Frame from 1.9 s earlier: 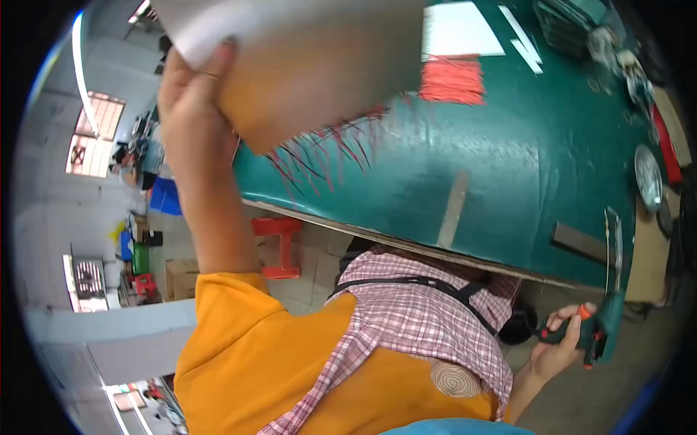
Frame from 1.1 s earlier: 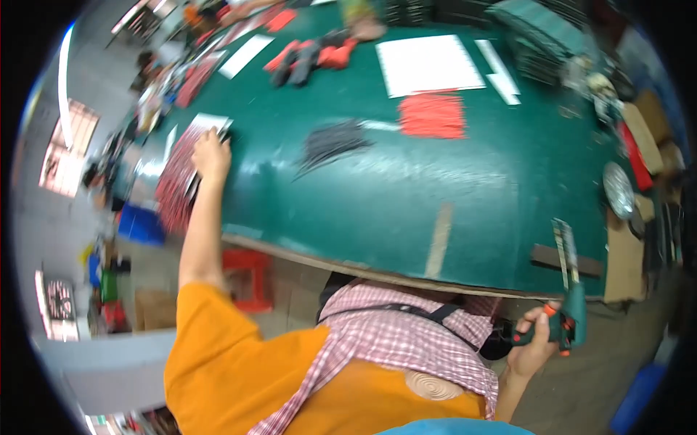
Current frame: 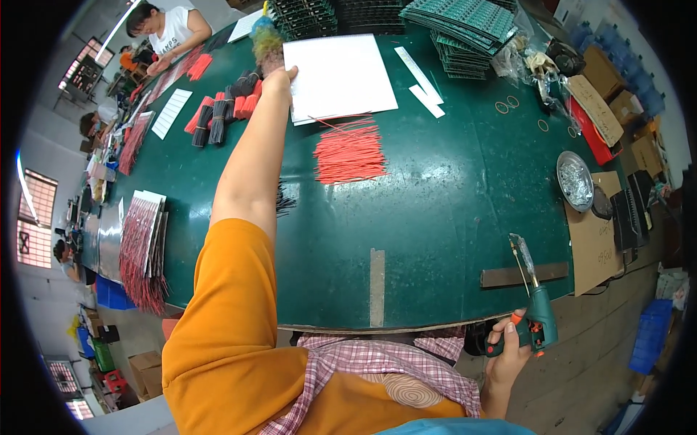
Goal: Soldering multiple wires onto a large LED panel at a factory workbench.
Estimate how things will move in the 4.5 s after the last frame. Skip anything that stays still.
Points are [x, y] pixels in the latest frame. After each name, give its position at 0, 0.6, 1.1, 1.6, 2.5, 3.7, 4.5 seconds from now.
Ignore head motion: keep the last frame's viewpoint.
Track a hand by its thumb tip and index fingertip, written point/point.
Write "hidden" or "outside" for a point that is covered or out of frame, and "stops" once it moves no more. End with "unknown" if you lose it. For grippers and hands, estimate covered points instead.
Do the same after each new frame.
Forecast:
white LED panel: [339, 77] [323, 47] [297, 75] [294, 129] [402, 269] [400, 258] [408, 257]
stack of white LED panels: [342, 85] [323, 57] [297, 86] stops
green soldering gun: [540, 309] [531, 323] [529, 316] [545, 332] [517, 276] [503, 272] [500, 272]
left hand: [299, 66]/[300, 66] [281, 30]/[272, 24] [252, 73]/[246, 72] [216, 107]/[226, 103] [404, 316]/[401, 259] [425, 290]/[426, 238] [447, 288]/[436, 238]
right hand: [511, 325]/[519, 311] [500, 338]/[511, 324] [496, 332]/[508, 317] [513, 342]/[526, 325] [530, 282]/[523, 260] [515, 274]/[514, 254] [506, 275]/[505, 253]

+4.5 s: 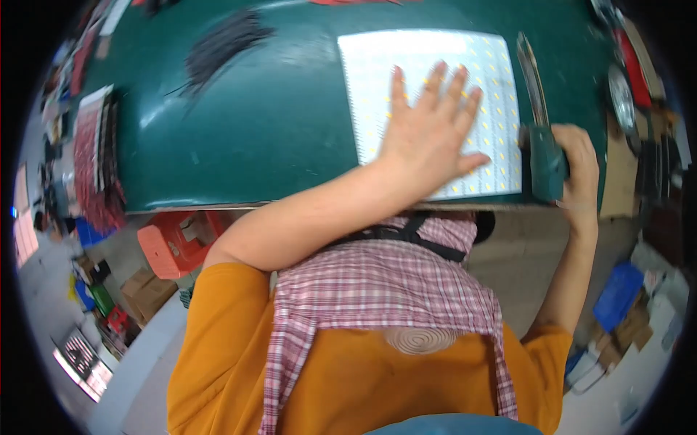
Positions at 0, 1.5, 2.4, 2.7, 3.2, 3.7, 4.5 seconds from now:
white LED panel: [433, 111] [450, 115] stops
green soldering gun: [546, 156] [536, 234] [536, 236] [536, 241] [555, 217] [557, 211] [532, 222]
small bunch of red wires: hidden hidden outside outside outside [393, 126] [259, 115]
left hand: [482, 159]/[476, 92] outside outside outside outside [398, 97]/[410, 99] [280, 112]/[294, 98]
right hand: [550, 162]/[555, 135] [504, 235]/[517, 221] [510, 235]/[521, 221] [512, 241]/[522, 225] [528, 222]/[535, 202] [523, 220]/[523, 195] [478, 234]/[485, 195]

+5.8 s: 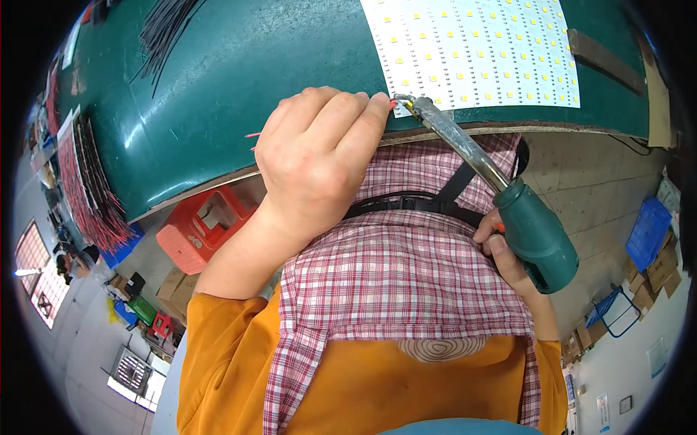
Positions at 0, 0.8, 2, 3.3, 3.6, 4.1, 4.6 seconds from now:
green soldering gun: [531, 223] [549, 215] [537, 200] [547, 190] [541, 180] [548, 180] [535, 181]
small bunch of red wires: [387, 104] [377, 99] [377, 84] [368, 78] [360, 80] [363, 81] [367, 82]
left hand: [371, 118]/[376, 105] [355, 108]/[366, 93] [350, 82]/[366, 67] [338, 63]/[357, 52] [336, 47]/[353, 36] stops
right hand: [482, 237]/[482, 228] [492, 234]/[498, 186] [486, 217]/[485, 211] [486, 216]/[491, 169] [480, 205]/[478, 187] [485, 208]/[487, 158] [475, 204]/[469, 189]

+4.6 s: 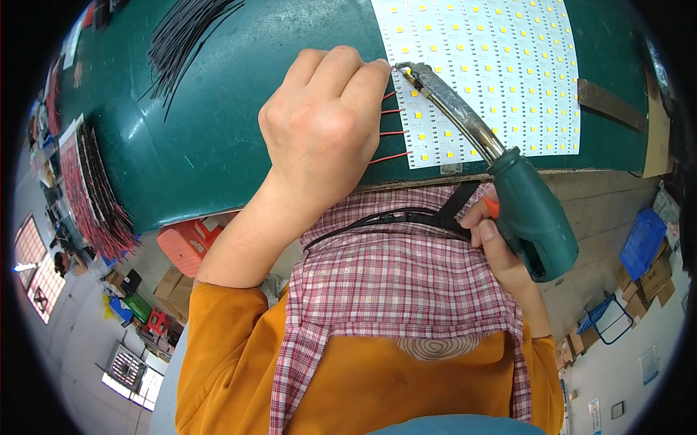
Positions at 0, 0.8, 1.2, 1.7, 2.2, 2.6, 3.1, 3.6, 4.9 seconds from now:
green soldering gun: [529, 203] [543, 210] [542, 216] [533, 217] [541, 211] [538, 203] [531, 204] [541, 191] [561, 184]
small bunch of red wires: [388, 111] [364, 108] [369, 114] [395, 105] [396, 108] [379, 121] [386, 126] [372, 116] [363, 123]
left hand: [361, 77]/[379, 70] [333, 79]/[353, 64] [349, 91]/[359, 77] [375, 101]/[389, 89] [372, 103]/[385, 89] [360, 68]/[378, 60] [363, 72]/[380, 62] [355, 58]/[367, 51] [323, 113]/[321, 103]
right hand: [476, 222]/[471, 208] [488, 233]/[493, 190] [490, 236]/[489, 214] [482, 236]/[486, 209] [489, 231]/[491, 199] [480, 224]/[478, 205] [478, 223]/[475, 208] [480, 216]/[476, 203] [502, 206]/[507, 167]

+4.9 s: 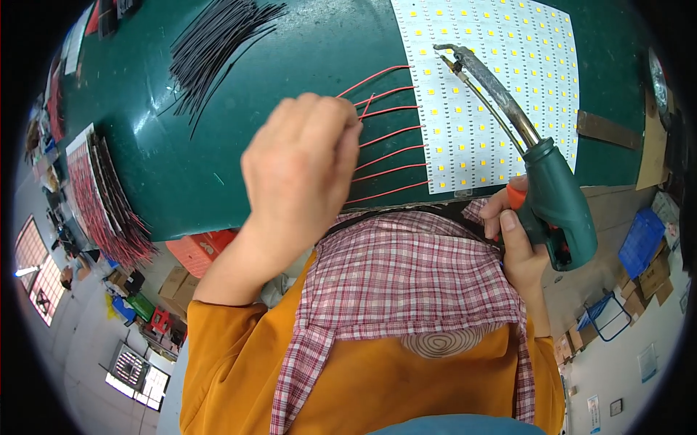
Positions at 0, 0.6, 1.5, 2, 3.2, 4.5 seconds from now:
green soldering gun: [555, 192] [554, 195] [551, 212] [541, 213] [575, 189] [564, 191]
small bunch of red wires: [379, 136] [368, 143] [391, 132] [399, 136] [394, 143] [394, 143]
left hand: [344, 127]/[343, 120] [296, 158]/[306, 124] [392, 72]/[391, 68] [407, 72]/[397, 72] outside [396, 41]/[408, 36]
right hand: [503, 211]/[507, 177] [500, 212]/[507, 177] [495, 228]/[497, 209] [489, 231]/[486, 217] [526, 206]/[533, 172] [503, 208]/[501, 197]

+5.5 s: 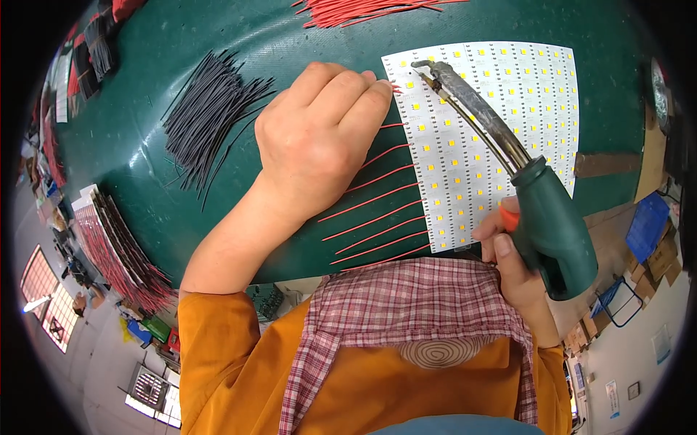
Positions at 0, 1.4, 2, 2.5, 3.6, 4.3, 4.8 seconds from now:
green soldering gun: [550, 215] [536, 193] [554, 192] [546, 194] [547, 185] [552, 181] [550, 200]
small bunch of red wires: [394, 88] [381, 68] [378, 67] [386, 57] [397, 55] [395, 53] [332, 82]
left hand: [369, 91]/[380, 88] [350, 74]/[368, 65] [348, 78]/[360, 66] [351, 73]/[368, 60] [373, 78]/[382, 60] [373, 79]/[383, 60] [267, 65]/[280, 43]
right hand: [487, 239]/[487, 212] [482, 225]/[482, 197] [500, 219]/[505, 184] [493, 222]/[498, 185] [493, 213]/[497, 183] [500, 210]/[503, 177] [499, 224]/[503, 190]

